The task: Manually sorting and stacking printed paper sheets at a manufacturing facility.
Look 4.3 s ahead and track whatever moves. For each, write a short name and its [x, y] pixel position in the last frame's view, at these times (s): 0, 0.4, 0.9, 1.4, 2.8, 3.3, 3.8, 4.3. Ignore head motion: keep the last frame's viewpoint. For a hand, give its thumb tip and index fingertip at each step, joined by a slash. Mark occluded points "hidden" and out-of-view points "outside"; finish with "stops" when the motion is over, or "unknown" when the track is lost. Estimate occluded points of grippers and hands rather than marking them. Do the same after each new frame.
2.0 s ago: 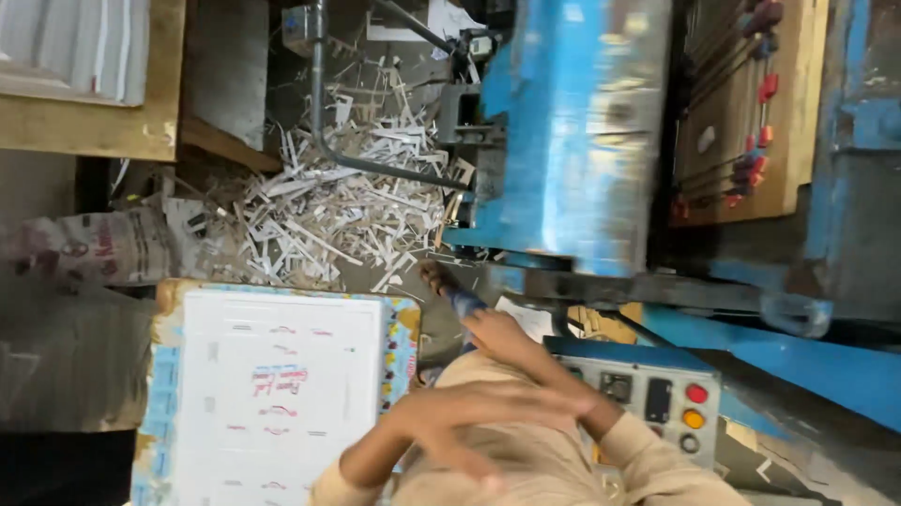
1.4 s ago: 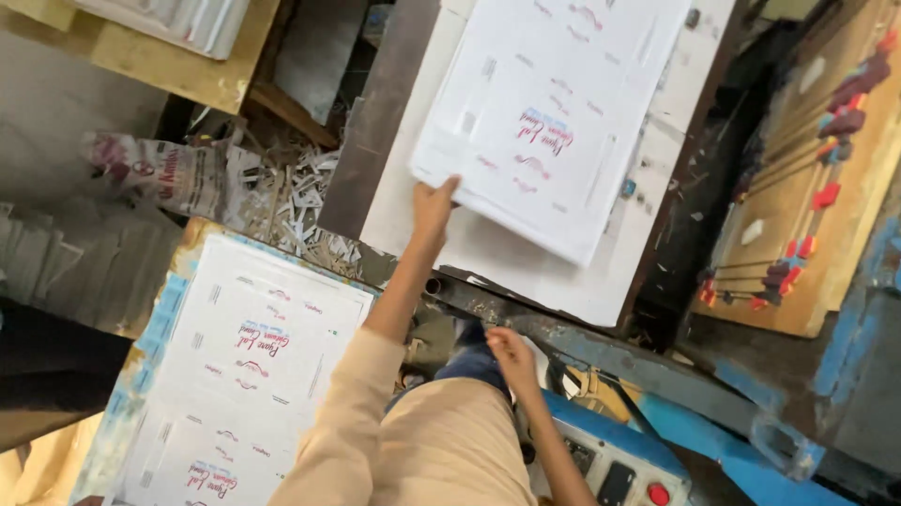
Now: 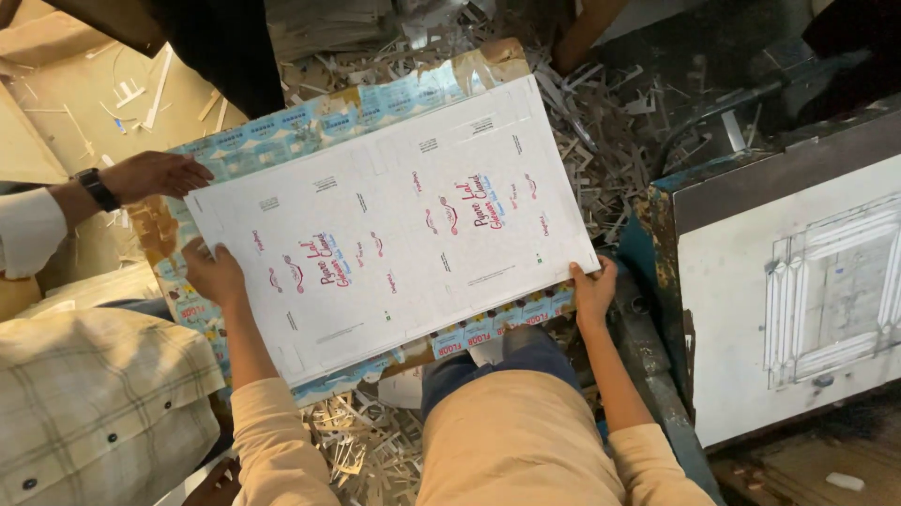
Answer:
thin white paper strip: hidden hidden hidden hidden [495, 309] [500, 367] hidden hidden
left hand: [219, 246]/[199, 240] [220, 259]/[200, 258] [278, 336]/[254, 335] [456, 335]/[440, 311] [490, 303]/[499, 297] [491, 270]/[491, 284] [490, 277]/[490, 278] [494, 277]/[493, 277]
right hand: [573, 265]/[588, 256] [562, 271]/[596, 246] [566, 285]/[584, 265] [568, 270]/[580, 246] [503, 318]/[505, 308] [518, 352]/[517, 353] [556, 343]/[567, 336] [573, 311]/[585, 299]

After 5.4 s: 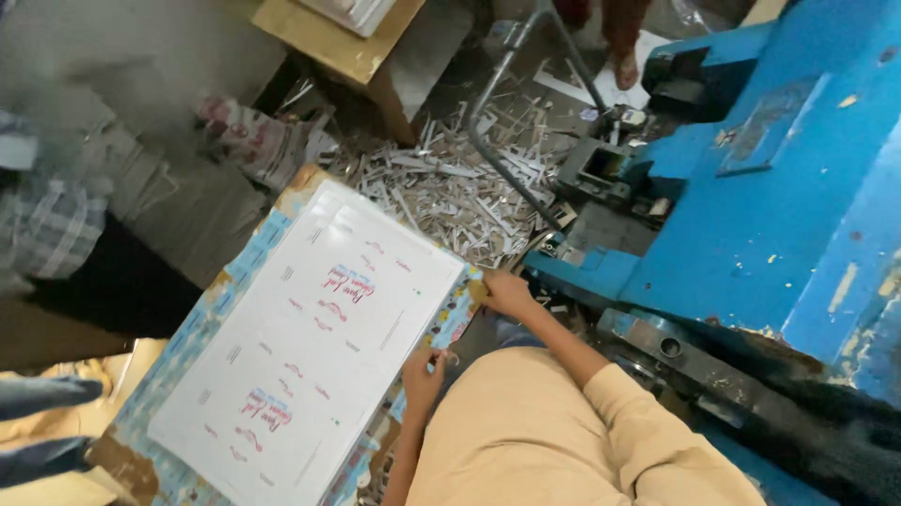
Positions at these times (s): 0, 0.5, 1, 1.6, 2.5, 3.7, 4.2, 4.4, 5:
white printed sheet: hidden hidden [753, 112] [469, 232] [286, 350] [293, 352] [306, 336] stops
left hand: [445, 352]/[444, 352] [601, 423]/[590, 401] [624, 189]/[613, 183] [282, 247]/[289, 240] [154, 438]/[148, 438] [327, 435]/[336, 437] [372, 375]/[357, 368] [375, 378]/[371, 374] [378, 380]/[374, 378]
right hand: [482, 295]/[488, 279] [512, 334]/[519, 316] [543, 348]/[550, 330] [596, 285]/[570, 287] [459, 266]/[461, 258] [444, 296]/[450, 250] [475, 310]/[482, 285] [472, 309]/[477, 291] [397, 372]/[383, 353]

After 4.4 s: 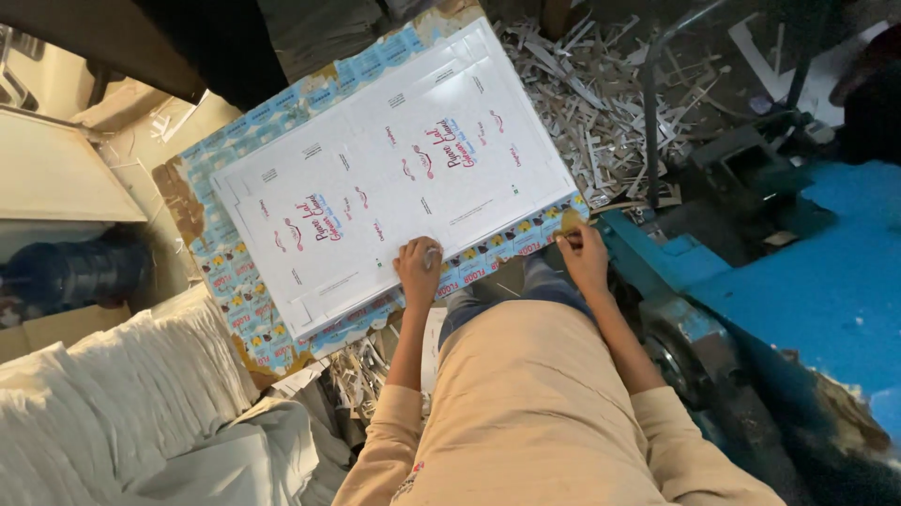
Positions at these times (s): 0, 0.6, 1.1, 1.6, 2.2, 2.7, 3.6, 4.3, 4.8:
white printed sheet: hidden hidden [779, 168] [779, 168] [779, 168] [779, 168] hidden hidden outside
left hand: [438, 253]/[436, 248] [436, 256]/[434, 253] [446, 254]/[435, 258] [435, 242]/[435, 252] [435, 246]/[432, 257] [408, 245]/[406, 251] [425, 222]/[420, 227] [710, 372]/[729, 348] [728, 146]/[719, 144]
right hand: [557, 240]/[570, 226] [459, 259]/[455, 235] [453, 256]/[451, 231] [454, 257]/[454, 232] [455, 262]/[453, 236] [433, 259]/[440, 248] [486, 287]/[490, 270] [579, 273]/[588, 279] [632, 305]/[625, 315]

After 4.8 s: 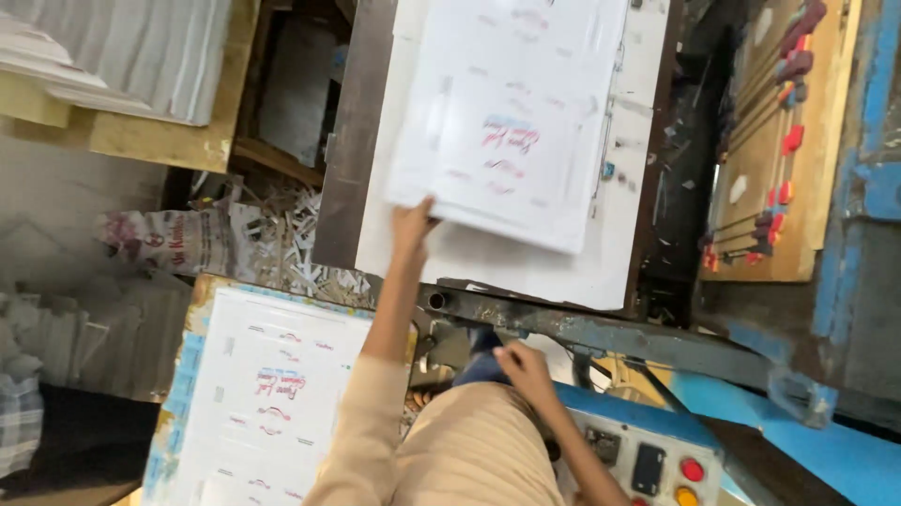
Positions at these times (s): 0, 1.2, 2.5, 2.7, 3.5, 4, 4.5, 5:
white printed sheet: [518, 84] [245, 483] [264, 440] [264, 440] [264, 439] [264, 439] [264, 439] hidden
white printed sheet: hidden [441, 164] hidden hidden hidden [509, 76] [320, 315] [193, 497]
left hand: [425, 201]/[424, 199] outside outside outside outside [442, 180]/[440, 179] [162, 418]/[160, 432] outside
right hand: [496, 350]/[505, 356] [380, 349]/[382, 335] [352, 324]/[350, 314] [353, 324]/[351, 314] [372, 340]/[370, 302] [474, 356]/[477, 337] [507, 277]/[488, 283] [375, 314]/[372, 306]

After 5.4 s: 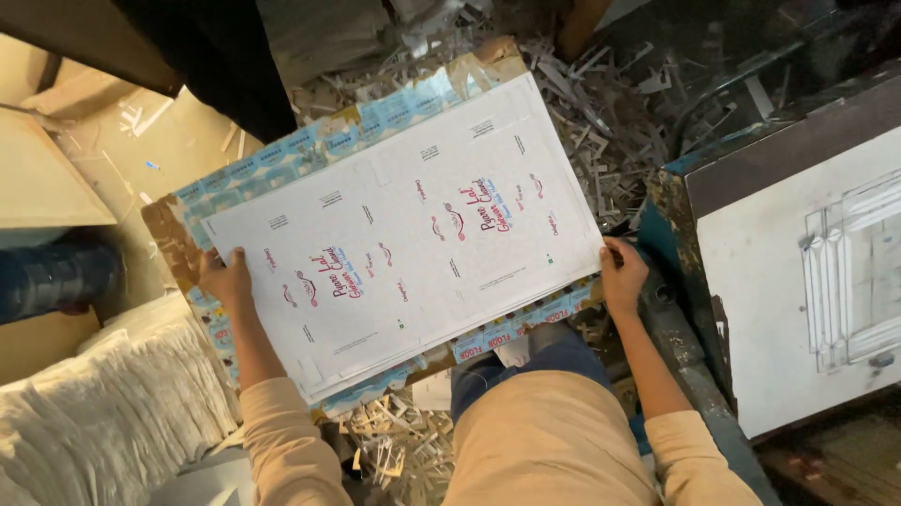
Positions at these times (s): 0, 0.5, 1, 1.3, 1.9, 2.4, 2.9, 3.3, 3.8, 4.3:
white printed sheet: [405, 239] [405, 238] [404, 230] [403, 231] [404, 230] [409, 234] [411, 234] [409, 234] [400, 235] [383, 233]
left hand: [238, 247]/[224, 243] [288, 317]/[259, 322] [330, 388]/[288, 370] [334, 392]/[299, 379] [342, 393]/[310, 371] [326, 393]/[295, 385] [329, 393]/[298, 387] [328, 391]/[296, 390] stops
right hand: [603, 249]/[607, 239] [577, 270]/[598, 232] [580, 266]/[599, 243] [578, 269]/[594, 236] [577, 273]/[601, 241] [586, 266]/[593, 249] [584, 261]/[594, 241] [580, 264]/[595, 239] [584, 251]/[603, 222] [585, 251]/[593, 235]

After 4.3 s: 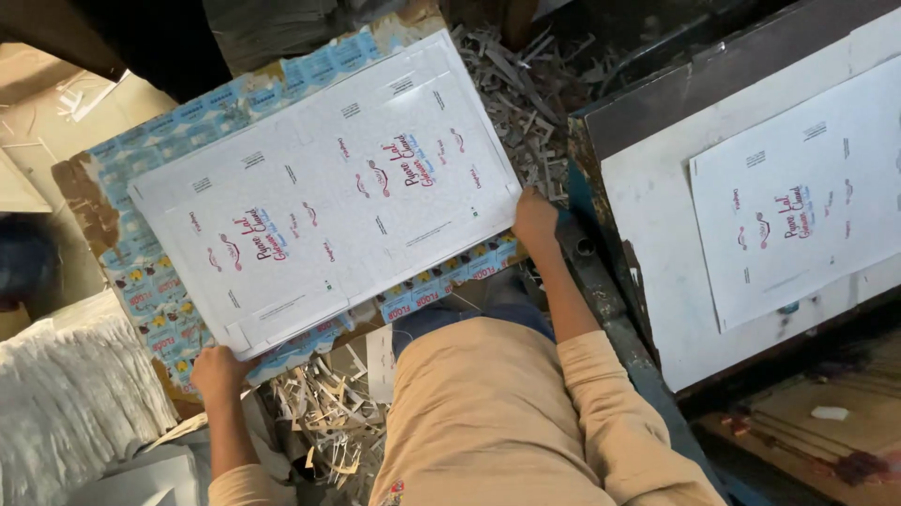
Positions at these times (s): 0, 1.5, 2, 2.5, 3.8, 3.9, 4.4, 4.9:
white printed sheet: [814, 204] [814, 204] [814, 204] [828, 167] [306, 183] [313, 187] [326, 203] [348, 218]
right hand: [524, 212]/[531, 195] outside [604, 387]/[617, 395] [646, 349]/[629, 348] [525, 197]/[537, 194] [522, 197]/[540, 189] [521, 199]/[533, 196] [516, 217]/[529, 204]

